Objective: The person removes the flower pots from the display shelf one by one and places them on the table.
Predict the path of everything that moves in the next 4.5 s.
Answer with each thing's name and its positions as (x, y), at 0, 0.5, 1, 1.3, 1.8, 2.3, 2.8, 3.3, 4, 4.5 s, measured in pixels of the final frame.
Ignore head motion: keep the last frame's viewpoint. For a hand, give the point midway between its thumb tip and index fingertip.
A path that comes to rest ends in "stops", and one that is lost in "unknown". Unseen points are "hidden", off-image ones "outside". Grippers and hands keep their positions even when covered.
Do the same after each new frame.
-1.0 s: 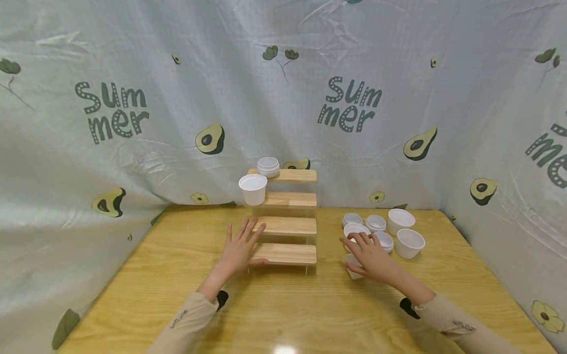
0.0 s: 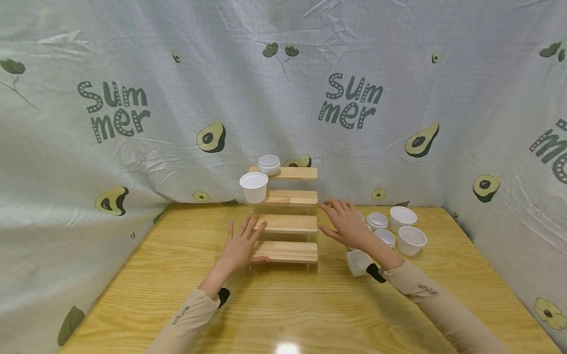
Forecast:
right hand: (314, 216) (299, 203) (279, 196) (268, 194) (248, 186) (240, 182) (238, 184) (237, 187) (241, 195) (243, 200)

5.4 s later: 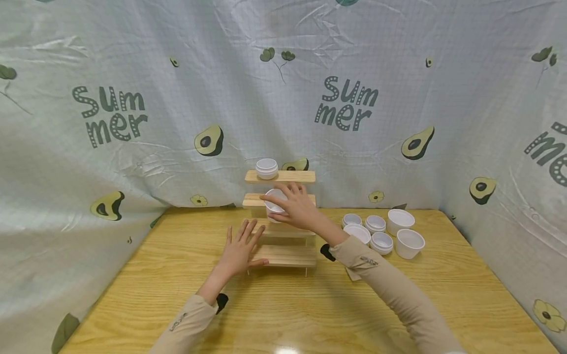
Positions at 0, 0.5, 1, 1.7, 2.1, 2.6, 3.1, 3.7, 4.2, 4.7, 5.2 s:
white round flower pot with wide rim: (276, 204) (287, 206) (299, 215) (313, 230) (326, 236) (347, 239) (363, 245) (382, 252) (387, 258) (385, 262) (384, 262)
right hand: (261, 206) (271, 208) (283, 218) (297, 234) (310, 239) (330, 243) (346, 249) (367, 253) (371, 256) stops

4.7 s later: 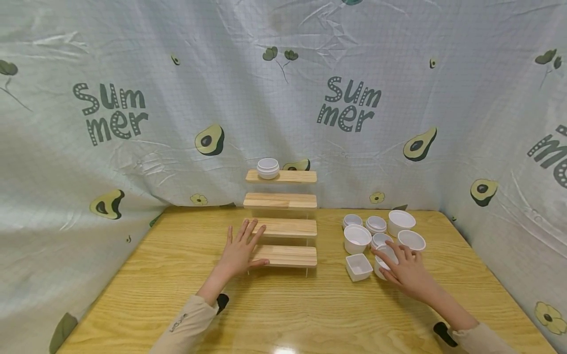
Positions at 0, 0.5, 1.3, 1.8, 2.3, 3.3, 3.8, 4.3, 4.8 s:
right hand: (371, 259) (371, 259) (371, 260) (365, 252) (349, 239) (311, 202) (286, 188) (271, 173) (261, 165)

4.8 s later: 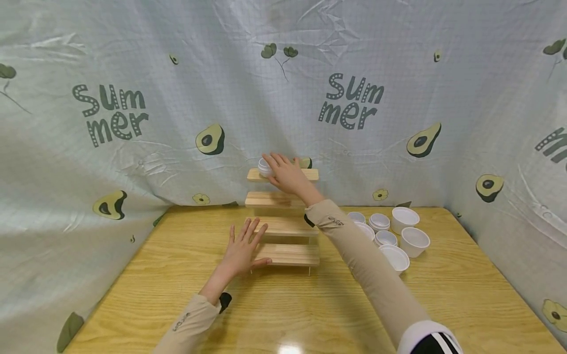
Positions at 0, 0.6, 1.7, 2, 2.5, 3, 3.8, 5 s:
small white ribbed flower pot: (268, 167) (269, 168) (275, 170) (278, 172) (282, 176) (288, 183) (298, 201) (335, 238)
right hand: (261, 166) (256, 168) (264, 172) (267, 174) (270, 176) (278, 186) (288, 206) (323, 243)

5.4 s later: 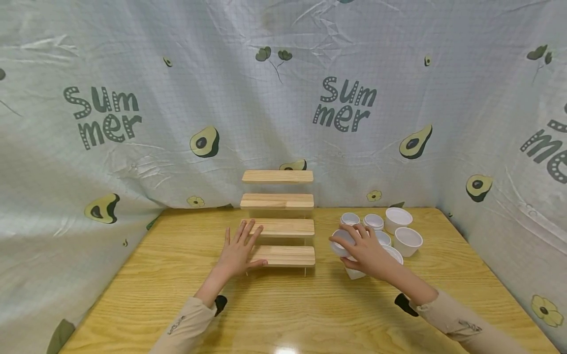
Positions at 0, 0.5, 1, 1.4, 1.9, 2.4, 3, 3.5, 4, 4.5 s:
small white ribbed flower pot: (344, 243) (366, 248) (391, 254) (406, 260) (419, 260) (421, 262) (420, 263) (416, 267) stops
right hand: (331, 248) (352, 251) (377, 258) (393, 262) (406, 261) (411, 262) (409, 266) (407, 269) stops

